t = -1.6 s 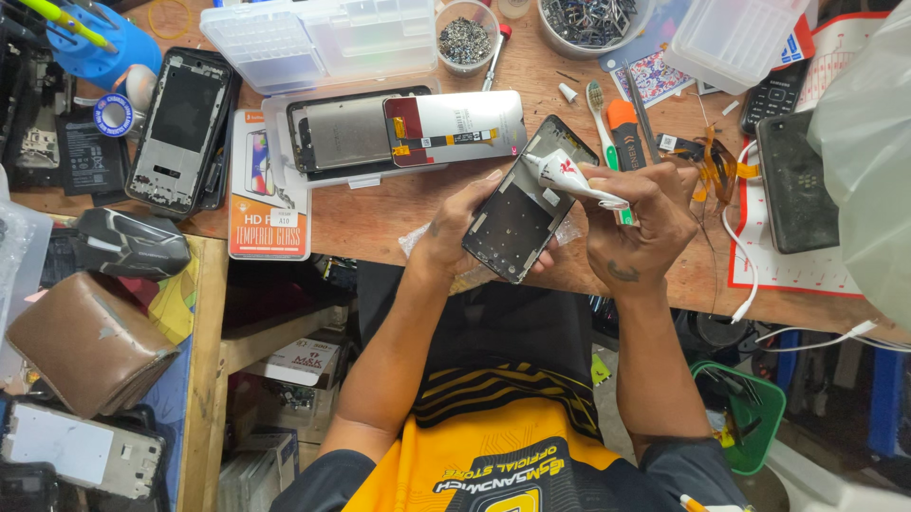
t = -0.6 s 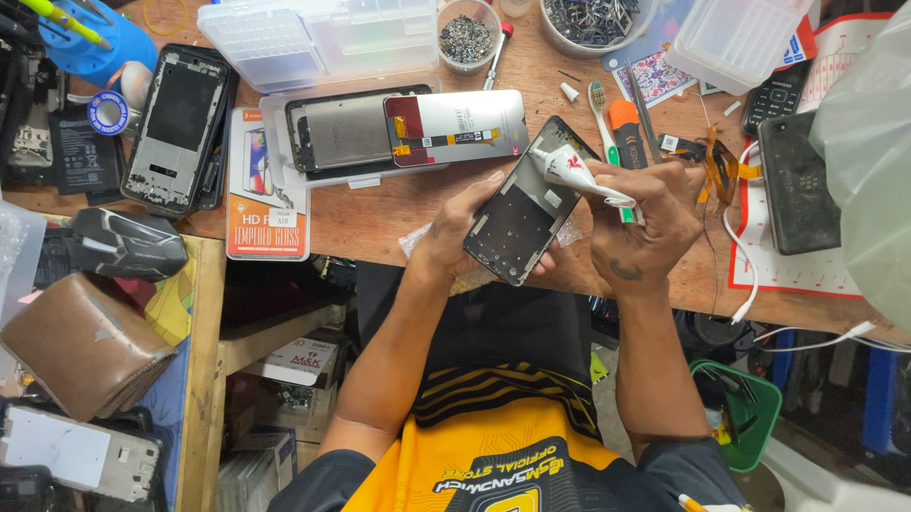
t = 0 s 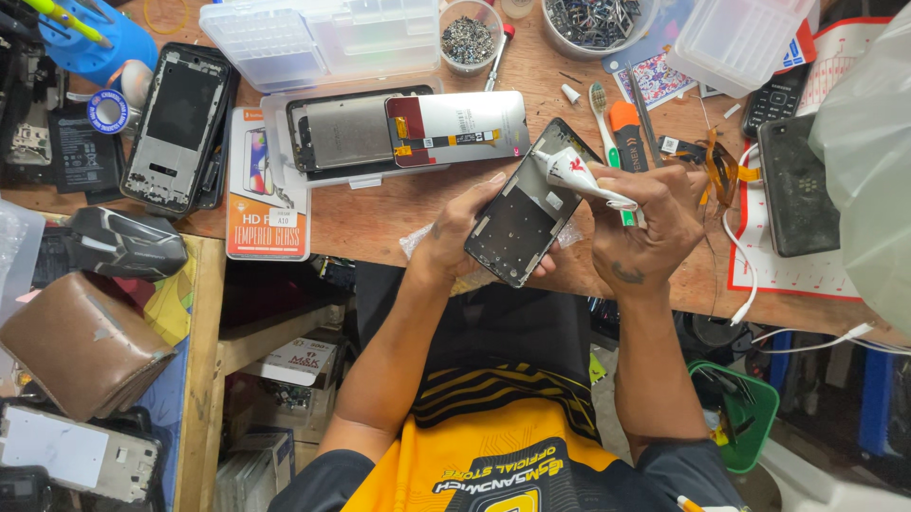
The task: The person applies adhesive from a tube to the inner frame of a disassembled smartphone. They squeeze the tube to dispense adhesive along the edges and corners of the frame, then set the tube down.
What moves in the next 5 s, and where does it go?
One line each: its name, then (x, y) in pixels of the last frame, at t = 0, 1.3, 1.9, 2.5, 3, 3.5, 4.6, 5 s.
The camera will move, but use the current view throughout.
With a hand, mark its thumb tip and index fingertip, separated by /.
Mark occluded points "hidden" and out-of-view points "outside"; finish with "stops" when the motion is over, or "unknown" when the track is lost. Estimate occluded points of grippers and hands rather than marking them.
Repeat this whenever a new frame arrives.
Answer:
black phone inner frame: (531, 202) (527, 204) (527, 203) (528, 204) (529, 204) (530, 204) (531, 199) (539, 180)
white adhesive tube: (579, 174) (592, 156) (593, 154) (594, 152) (599, 153) (596, 154) (695, 201) (662, 275)
left hand: (498, 178)/(548, 196) (499, 177)/(547, 192) (499, 176)/(548, 193) (499, 176)/(548, 191) (500, 176)/(549, 189) (501, 176)/(550, 195) (495, 171)/(551, 181) (480, 162)/(527, 166)
right hand: (585, 183)/(603, 182) (592, 166)/(610, 168) (594, 163)/(609, 166) (591, 163)/(609, 163) (592, 164)/(612, 157) (590, 165)/(610, 161) (711, 221)/(719, 191) (669, 293)/(668, 279)

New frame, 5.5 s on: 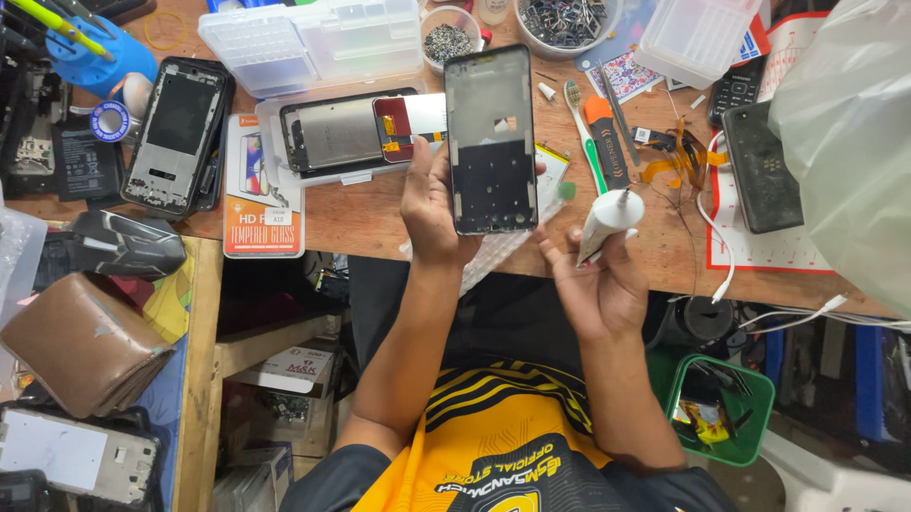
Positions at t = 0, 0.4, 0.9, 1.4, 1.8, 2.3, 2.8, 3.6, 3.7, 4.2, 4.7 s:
black phone inner frame: (491, 141) (480, 167) (538, 205) stops
white adhesive tube: (609, 222) (620, 209) (657, 218) (664, 223) (671, 232) (675, 224) (598, 211) (596, 223) stops
small white tube cap: (547, 91) (547, 91) (547, 91) (547, 91) (546, 88) (545, 83) (517, 197) (528, 209) stops
clear bubble wrap sleeve: (501, 236) (518, 216) (557, 186) (512, 182) stops
left hand: (410, 139)/(499, 122) (419, 143)/(487, 142) (522, 169)/(528, 155) (527, 156)/(529, 133) (538, 87)/(555, 80) (555, 84)/(543, 82) (522, 241)/(516, 195) (526, 223)/(529, 207) stops
right hand: (626, 236)/(614, 217) (635, 223)/(622, 205) (676, 230)/(668, 201) (683, 237)/(674, 210) (689, 246)/(679, 226) (688, 238)/(680, 212) (621, 222)/(598, 195) (613, 232)/(615, 217) stops

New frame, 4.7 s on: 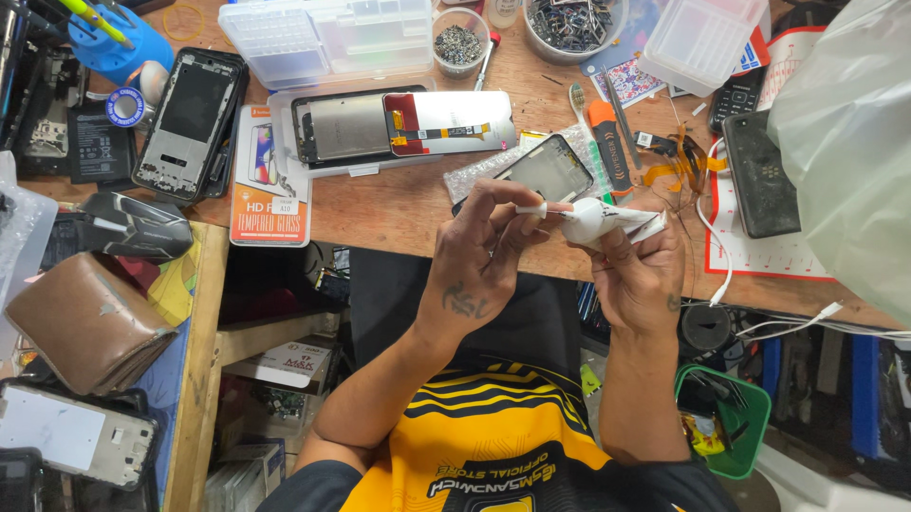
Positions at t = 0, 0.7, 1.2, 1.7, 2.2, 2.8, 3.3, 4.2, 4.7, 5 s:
white adhesive tube: (602, 220) (602, 220) (602, 220) (581, 233) (579, 249) (570, 249) (618, 214) (621, 145) (607, 135) (607, 135)
small white tube cap: (532, 209) (532, 211) (532, 212) (525, 232) (524, 247) (519, 243) (608, 156) (629, 99) stops
left hand: (536, 217)/(534, 202) (533, 217)/(532, 204) (534, 219)/(532, 205) (532, 238)/(527, 219) (527, 242)/(514, 243) (523, 240)/(515, 237) (483, 201)/(486, 179) (325, 210)/(320, 203) (284, 257)/(278, 260) (476, 273)/(413, 204)
right hand: (617, 230)/(619, 215) (616, 230)/(621, 213) (613, 230)/(623, 215) (581, 236)/(607, 222) (576, 252)/(601, 243) (579, 257)/(589, 244) (617, 211)/(627, 185) (635, 143)/(657, 113) (467, 173)/(457, 93) (533, 217)/(506, 114)

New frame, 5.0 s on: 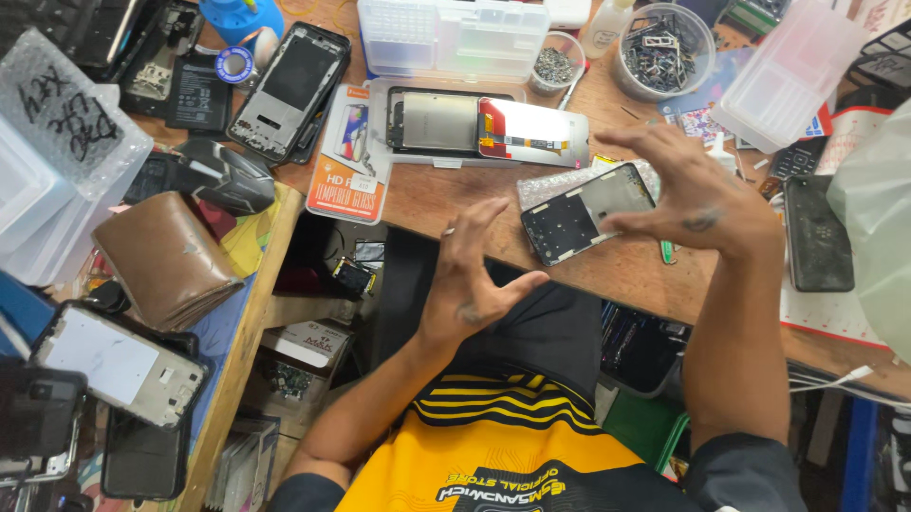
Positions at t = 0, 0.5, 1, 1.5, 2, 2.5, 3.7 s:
black phone inner frame: (588, 213) (584, 223) (615, 218) (652, 168) (661, 170) stops
replacement phone screen with flex cable: (534, 134) (534, 134) (534, 134) (534, 134) (534, 134) (545, 142) (547, 190)
clear bubble wrap sleeve: (572, 189) (570, 193) (602, 192) (654, 149) (666, 149) (672, 150) (675, 174)
left hand: (542, 277)/(500, 202) (524, 217)/(478, 153) (504, 207)/(485, 179) (490, 208)/(477, 186) (545, 186)/(541, 109) (534, 182)/(543, 103) (571, 247)/(555, 158)
right hand: (607, 234)/(602, 136) (618, 257)/(602, 157) (641, 261)/(649, 153) (648, 212)/(720, 131) (648, 215)/(728, 152) (636, 216)/(724, 141) (565, 272)/(579, 187)

